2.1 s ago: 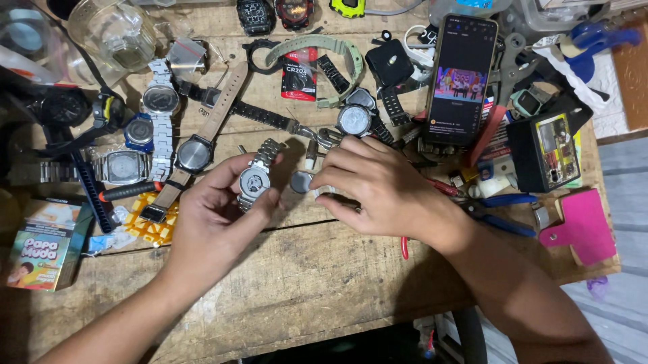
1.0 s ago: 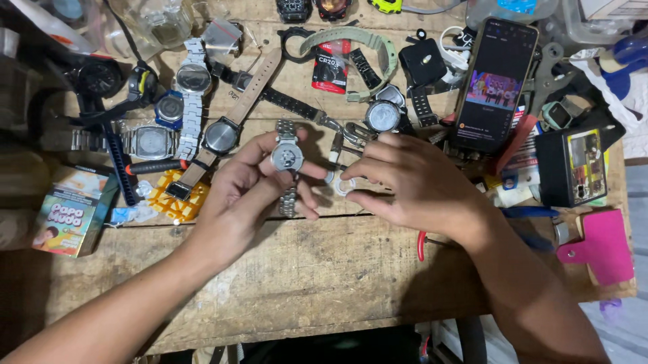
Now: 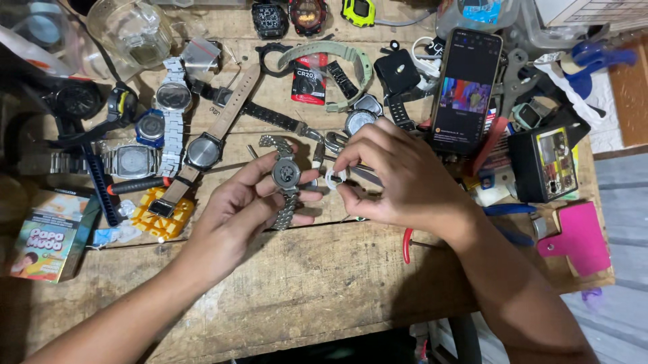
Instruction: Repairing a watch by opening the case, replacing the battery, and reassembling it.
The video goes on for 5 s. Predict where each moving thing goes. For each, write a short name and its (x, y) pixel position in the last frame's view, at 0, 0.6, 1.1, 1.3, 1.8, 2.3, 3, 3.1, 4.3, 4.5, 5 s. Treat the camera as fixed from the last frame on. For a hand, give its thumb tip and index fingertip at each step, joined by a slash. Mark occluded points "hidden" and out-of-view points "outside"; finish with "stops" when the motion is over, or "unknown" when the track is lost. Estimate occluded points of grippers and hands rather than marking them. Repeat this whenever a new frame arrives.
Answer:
small silver metal-link watch: (287, 173) (308, 195) (305, 195) (304, 196) (298, 196) (295, 196) (252, 165) (256, 166) (255, 164) (264, 166) (286, 178)
white plastic spacer ring: (335, 178) (310, 193) (306, 194) (304, 195) (298, 196) (296, 196) (254, 165) (258, 166) (255, 164) (264, 166) (286, 178)
round steel case back: hidden hidden hidden hidden hidden hidden (310, 188) (310, 188) (324, 160) (327, 155) (309, 168)
left hand: (280, 205)/(297, 158) (302, 216)/(324, 176) (306, 215)/(327, 189) (306, 214)/(323, 185) (299, 207)/(315, 178) (292, 202)/(311, 183) (250, 167)/(266, 146) (254, 171)/(272, 150) (255, 177)/(266, 133) (265, 185)/(270, 132) (284, 200)/(289, 145)
right hand: (339, 186)/(344, 167) (315, 205)/(316, 183) (309, 207)/(311, 187) (310, 207)/(314, 185) (313, 202)/(324, 175) (322, 195)/(319, 171) (303, 206)/(305, 177) (307, 202)/(307, 181) (313, 181)/(310, 171) (341, 159)/(335, 146) (324, 176)/(323, 168)

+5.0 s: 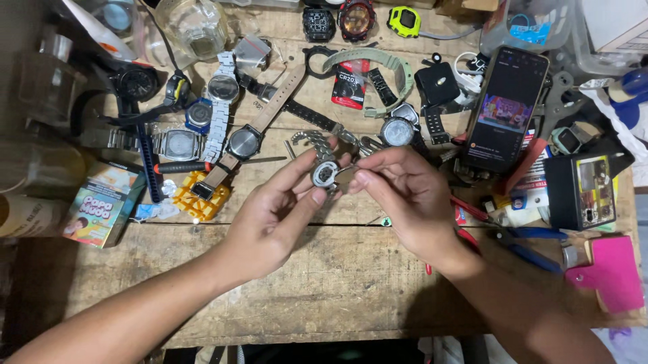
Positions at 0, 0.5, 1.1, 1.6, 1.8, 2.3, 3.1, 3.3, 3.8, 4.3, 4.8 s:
small silver metal-link watch: (326, 175) (333, 180) (335, 182) (335, 185) (334, 186) (339, 191) (342, 195) (345, 190) (335, 210) (336, 194) (329, 196)
round steel case back: (347, 169) (342, 181) (342, 187) (335, 186) (333, 185) hidden hidden hidden hidden hidden hidden
left hand: (322, 197)/(333, 145) (327, 203)/(333, 150) (332, 206)/(347, 159) (336, 206)/(355, 167) (332, 203)/(351, 166) (330, 205)/(347, 173) (335, 218)/(353, 189) (338, 209)/(344, 181) (323, 215)/(353, 184) (324, 210)/(321, 190) (313, 196)/(292, 178)
right hand: (361, 177)/(361, 170) (354, 184)/(354, 175) (358, 190)/(350, 178) (345, 196)/(367, 169) (341, 192)/(362, 168) (346, 200)/(343, 192) (344, 218)/(344, 211) (355, 211)/(349, 201) (349, 214)/(337, 207) (348, 215)/(348, 187) (333, 214)/(335, 200)

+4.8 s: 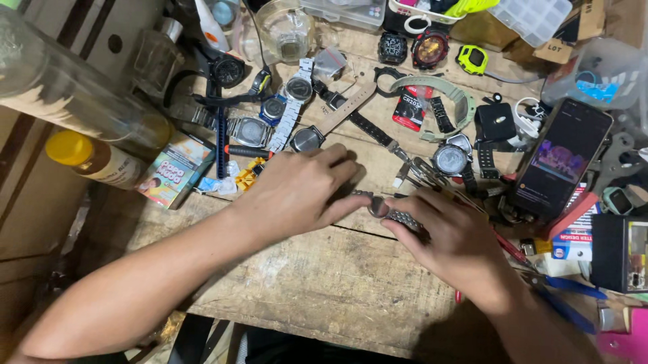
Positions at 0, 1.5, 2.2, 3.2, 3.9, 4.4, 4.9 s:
small silver metal-link watch: (378, 206) (430, 153) stops
large watch with pale silver link band: (299, 89) (295, 93) (311, 69) (304, 77) stops
blue watch with steel back: (272, 107) hidden hidden hidden (273, 115) (367, 185) (378, 206)
left hand: (372, 201)/(350, 181) (287, 95)/(276, 85) (295, 75)/(286, 59) (281, 96)/(283, 72) (296, 128)/(260, 105) (383, 203)/(363, 173) (392, 232)/(383, 185)
right hand: (383, 223)/(389, 209) (441, 172)/(454, 150) (442, 171)/(447, 148) (422, 186)/(423, 174) (416, 200)/(417, 187) (419, 203)/(424, 186) (407, 201)/(425, 159)

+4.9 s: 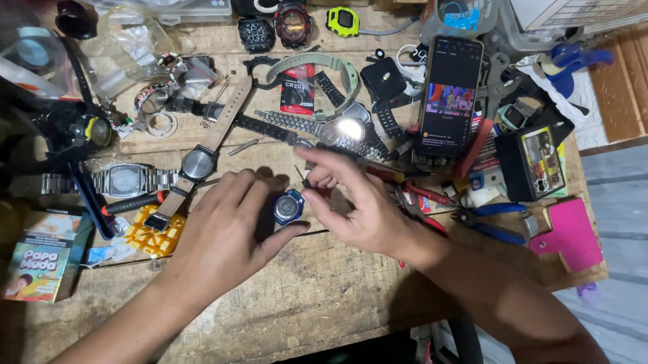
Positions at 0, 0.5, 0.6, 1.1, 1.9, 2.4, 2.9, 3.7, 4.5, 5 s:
small black screwdriver: (307, 183) (313, 199) (310, 191) (312, 177) (310, 183) (308, 184) (307, 183) (304, 181) (302, 179) (298, 183)
left hand: (305, 232)/(282, 186) (285, 211)/(284, 199) (286, 210)/(283, 199) (293, 229)/(288, 185) (288, 216)/(290, 191) (292, 220)/(288, 194) stops
right hand: (307, 197)/(304, 150) (299, 209)/(290, 191) (307, 205)/(295, 179) (314, 185)/(304, 165) (306, 188)/(299, 174) (303, 190)/(298, 175) (305, 189)/(300, 175) (307, 182)/(301, 168) (303, 181)/(298, 169) (294, 186)/(289, 171)

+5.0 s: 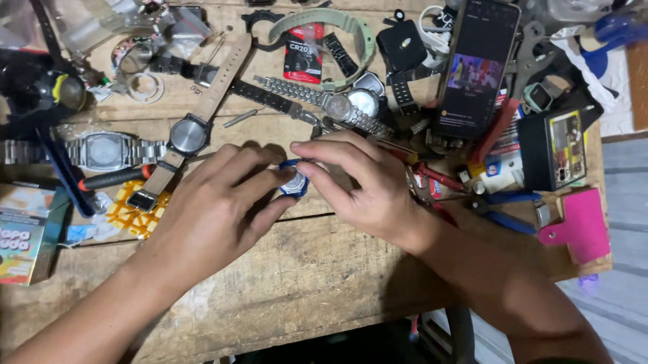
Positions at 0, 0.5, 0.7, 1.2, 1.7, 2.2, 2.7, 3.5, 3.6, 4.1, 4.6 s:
left hand: (295, 204)/(293, 174) (297, 204)/(293, 176) (296, 205)/(291, 179) (300, 208)/(297, 189) (305, 206)/(299, 181) (301, 206)/(293, 172) (298, 204)/(292, 176) (298, 206)/(288, 180) stops
right hand: (303, 165)/(299, 148) (303, 157)/(295, 141) (301, 163)/(291, 141) (305, 164)/(304, 149) (304, 162)/(301, 139) (301, 169)/(317, 157) (296, 173)/(301, 155) (303, 157)/(295, 143) (302, 160)/(293, 148) (303, 161)/(297, 146) (316, 153)/(312, 138)

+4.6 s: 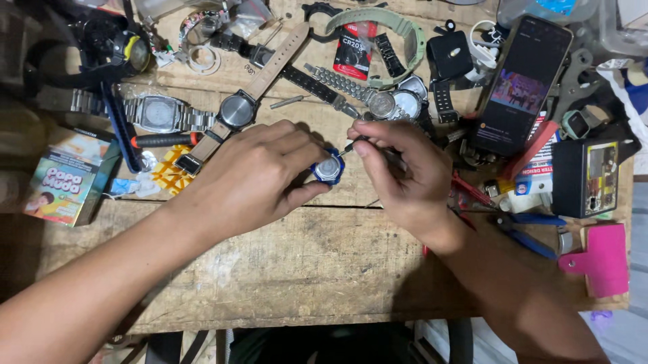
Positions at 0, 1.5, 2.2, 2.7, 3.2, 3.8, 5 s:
small black screwdriver: (355, 144) (348, 160) (346, 160) (343, 161) (349, 159) hidden hidden
left hand: (330, 193)/(325, 163) (332, 184)/(313, 154) (333, 185)/(312, 157) (330, 184)/(312, 158) (330, 185)/(312, 159) (333, 182)/(310, 158) (333, 180)/(325, 162)
right hand: (361, 143)/(362, 127) (353, 160)/(355, 148) (351, 160)/(353, 150) (347, 162)/(341, 148) (350, 164)/(347, 133) (351, 161)/(347, 151) (343, 172)/(350, 158)

